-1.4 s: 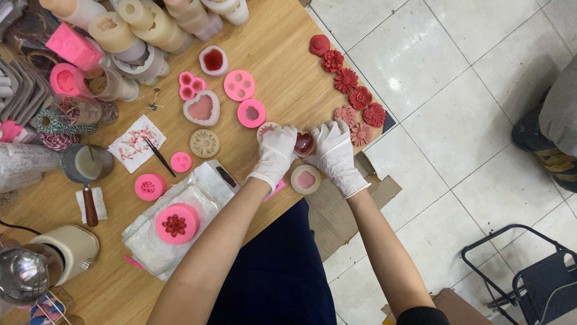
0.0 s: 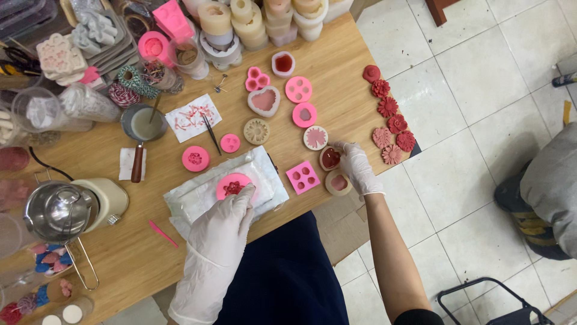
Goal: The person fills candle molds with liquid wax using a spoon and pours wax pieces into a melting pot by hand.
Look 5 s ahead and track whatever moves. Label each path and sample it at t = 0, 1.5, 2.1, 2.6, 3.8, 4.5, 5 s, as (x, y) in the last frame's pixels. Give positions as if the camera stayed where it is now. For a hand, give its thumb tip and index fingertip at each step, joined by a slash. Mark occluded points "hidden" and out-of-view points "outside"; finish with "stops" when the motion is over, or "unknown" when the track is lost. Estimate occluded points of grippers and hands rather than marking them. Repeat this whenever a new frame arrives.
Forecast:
small round mold with dark red wax: (331, 158) hidden hidden hidden hidden (306, 169) (306, 169)
left hand: (249, 210)/(248, 188) outside (12, 305)/(20, 305) outside outside outside outside
right hand: (346, 156)/(332, 144) (198, 170)/(183, 164) (185, 172)/(164, 161) (42, 186)/(22, 177) outside (76, 293)/(45, 286) (95, 299)/(73, 290)

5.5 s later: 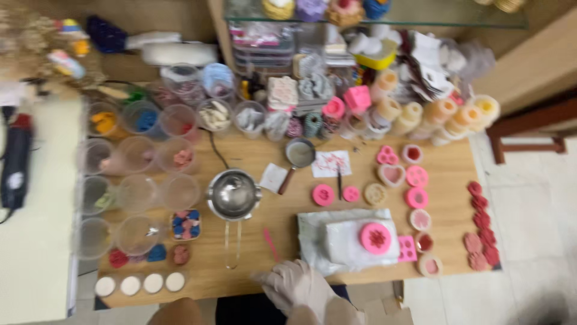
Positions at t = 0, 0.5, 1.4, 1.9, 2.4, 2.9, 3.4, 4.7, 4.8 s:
clear plastic cup of pale pink wax pieces: (96, 157) (96, 157) (12, 163) (118, 195) (198, 215) (208, 216) (158, 216) (139, 236) (141, 237)
handful of pale pink wax pieces: hidden hidden hidden hidden hidden hidden (225, 186) (237, 193) (237, 193)
left hand: (330, 324)/(333, 272) (69, 194)/(38, 185) (59, 167)/outside (167, 213)/(40, 184) (223, 229)/(157, 197) (229, 230)/(162, 200) (188, 231)/(106, 200) (168, 247)/(84, 232) (170, 247)/(83, 232)
right hand: (279, 297)/(266, 284) (257, 254)/(243, 249) (216, 233)/(193, 222) (137, 204)/(129, 188) (200, 219)/(197, 207) (215, 219)/(208, 210) (231, 177)/(225, 175) (252, 227)/(256, 219) (244, 227)/(253, 217)

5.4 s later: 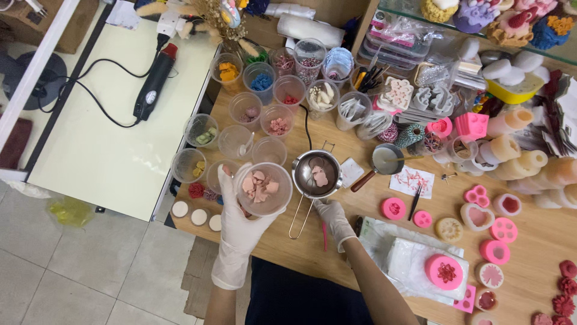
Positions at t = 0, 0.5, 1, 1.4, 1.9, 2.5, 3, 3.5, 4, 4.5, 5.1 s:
clear plastic cup of pale pink wax pieces: (264, 189) (313, 196) (317, 203) (300, 192) (260, 191) (250, 198) (284, 195) (290, 188) (289, 188) (267, 190) (242, 188)
pale pink wax chunk: hidden hidden hidden (342, 180) (317, 169) hidden hidden hidden hidden hidden hidden
left hand: (281, 209)/(220, 165) (322, 218)/(282, 167) (319, 223)/(296, 173) (308, 215)/(268, 167) (274, 210)/(220, 167) (269, 219)/(205, 178) (299, 220)/(253, 165) (299, 213)/(254, 160) (302, 212)/(259, 163) (279, 212)/(229, 164) (256, 206)/(197, 171)
right hand: (312, 196)/(313, 198) (334, 214)/(319, 199) (317, 201)/(316, 192) (358, 170)/(340, 163) (316, 163)/(320, 155) (309, 173)/(310, 163) (288, 197)/(285, 190) (285, 194)/(284, 181) (298, 199)/(302, 185) (309, 183)/(314, 179) (327, 179)/(330, 178)

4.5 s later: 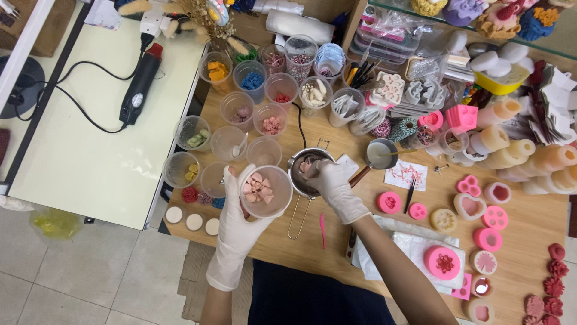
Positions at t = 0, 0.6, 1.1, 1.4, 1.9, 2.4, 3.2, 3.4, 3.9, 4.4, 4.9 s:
clear plastic cup of pale pink wax pieces: (265, 191) (240, 191) (246, 189) (247, 190) (274, 195) (304, 204) (266, 200) (266, 198) (284, 198) (294, 215) (288, 213)
left hand: (279, 213)/(226, 167) (254, 209)/(192, 176) (262, 206)/(208, 168) (264, 208)/(202, 170) (288, 217)/(230, 168) (297, 223)/(289, 186) (276, 219)/(234, 179) (276, 219)/(233, 178) (292, 222)/(260, 174) (295, 239)/(272, 196) (292, 235)/(265, 190)
right hand: (305, 181)/(311, 177) (324, 177)/(327, 175) (308, 177)/(320, 182) (328, 170)/(332, 169) (327, 163)/(331, 152) (294, 199)/(296, 185) (305, 184)/(301, 176) (302, 185)/(297, 182) (283, 207)/(282, 202) (281, 213)/(283, 206) (290, 226)/(281, 214)

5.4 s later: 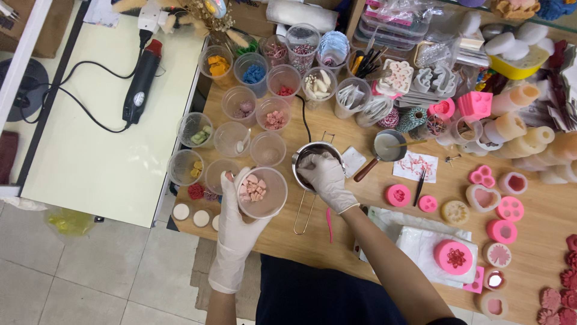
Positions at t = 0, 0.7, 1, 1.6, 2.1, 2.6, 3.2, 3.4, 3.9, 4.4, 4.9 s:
clear plastic cup of pale pink wax pieces: (261, 192) (269, 191) (271, 193) (301, 198) (303, 198) (299, 212) (257, 203) (262, 198) (295, 197) stops
left hand: (274, 210)/(221, 173) (281, 211)/(230, 173) (284, 213)/(231, 173) (305, 218)/(269, 172) (308, 221)/(268, 174) (302, 236)/(267, 186) (270, 222)/(216, 181) (275, 217)/(220, 177) (300, 220)/(270, 168) (304, 220)/(267, 175) (305, 223)/(267, 172)
right hand: (298, 172)/(306, 168) (303, 168)/(310, 171) (313, 176)/(313, 164) (292, 196)/(285, 187) (295, 193)/(291, 186) (293, 209)/(289, 198) (318, 171)/(319, 162) (308, 179)/(313, 175) (287, 194)/(282, 187) (288, 198)/(284, 190) (290, 199)/(286, 189)

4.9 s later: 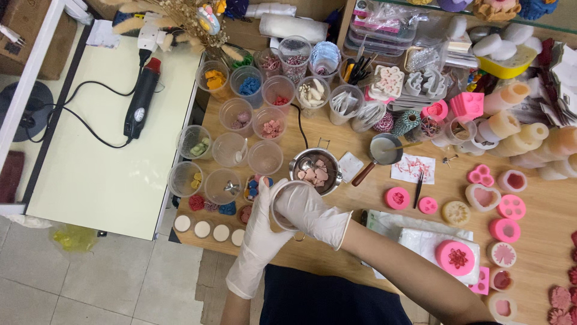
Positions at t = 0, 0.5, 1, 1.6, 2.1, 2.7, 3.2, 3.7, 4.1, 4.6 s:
clear plastic cup of pale pink wax pieces: (292, 205) (275, 199) (246, 197) (267, 201) (268, 179) (320, 173) (328, 181) (330, 177) (321, 172) (317, 171)
left hand: (302, 227)/(263, 178) (285, 219)/(235, 179) (271, 210)/(191, 194) (296, 216)/(242, 184) (247, 183)/(264, 173) (347, 204)/(314, 161) (313, 204)/(297, 164) (328, 195)/(315, 155) (327, 189)/(308, 156) (325, 185)/(307, 151)
right hand: (287, 204)/(283, 194) (299, 186)/(295, 177) (312, 173)/(314, 169) (319, 168)/(316, 159) (342, 173)/(343, 158) (324, 202)/(332, 160) (340, 203)/(348, 166) (334, 203)/(344, 148) (354, 176)/(347, 162) (336, 174)/(320, 156)

